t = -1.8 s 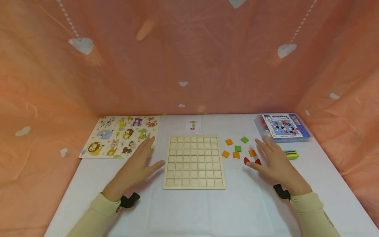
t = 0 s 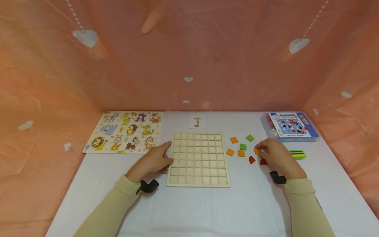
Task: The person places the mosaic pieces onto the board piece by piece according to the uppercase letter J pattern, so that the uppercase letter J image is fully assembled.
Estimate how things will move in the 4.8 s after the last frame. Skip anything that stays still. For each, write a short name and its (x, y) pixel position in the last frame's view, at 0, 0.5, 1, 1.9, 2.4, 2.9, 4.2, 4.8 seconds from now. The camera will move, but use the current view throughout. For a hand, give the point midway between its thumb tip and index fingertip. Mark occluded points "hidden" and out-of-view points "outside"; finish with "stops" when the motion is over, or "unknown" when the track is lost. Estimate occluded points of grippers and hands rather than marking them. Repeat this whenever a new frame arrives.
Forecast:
orange square tile: (257, 151) (236, 143) (198, 140) (190, 142) stops
right hand: (253, 153) (234, 145) (196, 140) (187, 143) (187, 143) (187, 143) (240, 153) (240, 154)

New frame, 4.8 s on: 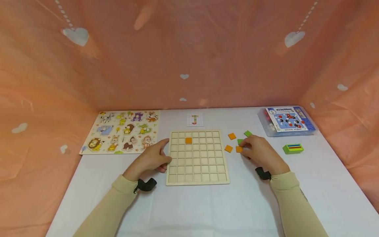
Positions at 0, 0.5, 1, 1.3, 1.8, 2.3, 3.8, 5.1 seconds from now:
orange square tile: (239, 149) (237, 147) (211, 140) (203, 140) stops
green square tile: (248, 134) (248, 134) (248, 134) (248, 134) (248, 134) (248, 134) (247, 133) (234, 134)
right hand: (238, 151) (236, 149) (210, 141) (203, 140) (202, 140) (202, 140) (246, 135) (233, 135)

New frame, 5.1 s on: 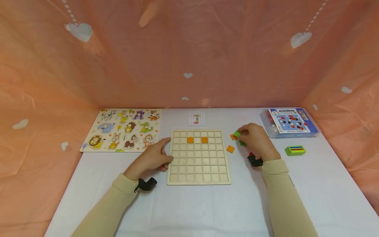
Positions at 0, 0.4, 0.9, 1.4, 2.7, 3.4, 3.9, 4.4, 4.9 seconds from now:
green square tile: (237, 134) (217, 136) (198, 139) stops
right hand: (235, 136) (214, 137) (196, 139) (195, 140) (195, 140) (198, 138) (228, 134) (233, 137) (233, 137)

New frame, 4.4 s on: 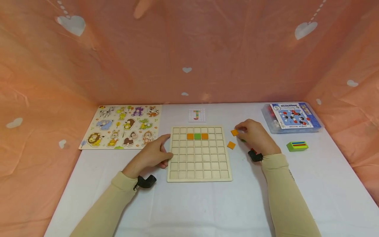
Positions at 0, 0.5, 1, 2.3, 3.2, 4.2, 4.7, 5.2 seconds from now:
orange square tile: (235, 132) (234, 132) (232, 133) (197, 143) stops
right hand: (234, 133) (234, 133) (232, 134) (197, 143) (197, 143) (241, 136) (243, 141) (243, 141)

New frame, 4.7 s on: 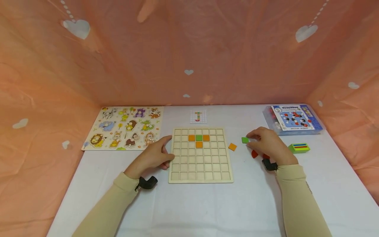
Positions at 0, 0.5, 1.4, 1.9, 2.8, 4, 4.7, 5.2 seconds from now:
green square tile: (245, 140) (245, 141) (231, 141) (207, 146) (200, 151) stops
right hand: (244, 142) (244, 142) (231, 142) (208, 147) (200, 153) (206, 149) (230, 146) (232, 146)

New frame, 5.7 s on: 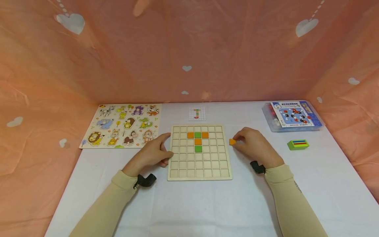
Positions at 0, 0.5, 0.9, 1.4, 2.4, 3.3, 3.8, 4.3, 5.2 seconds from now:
orange square tile: (232, 142) (223, 144) (205, 151) (199, 155) stops
right hand: (232, 143) (222, 146) (205, 153) (199, 157) (199, 157) (199, 157) (199, 157) (200, 156) (249, 155)

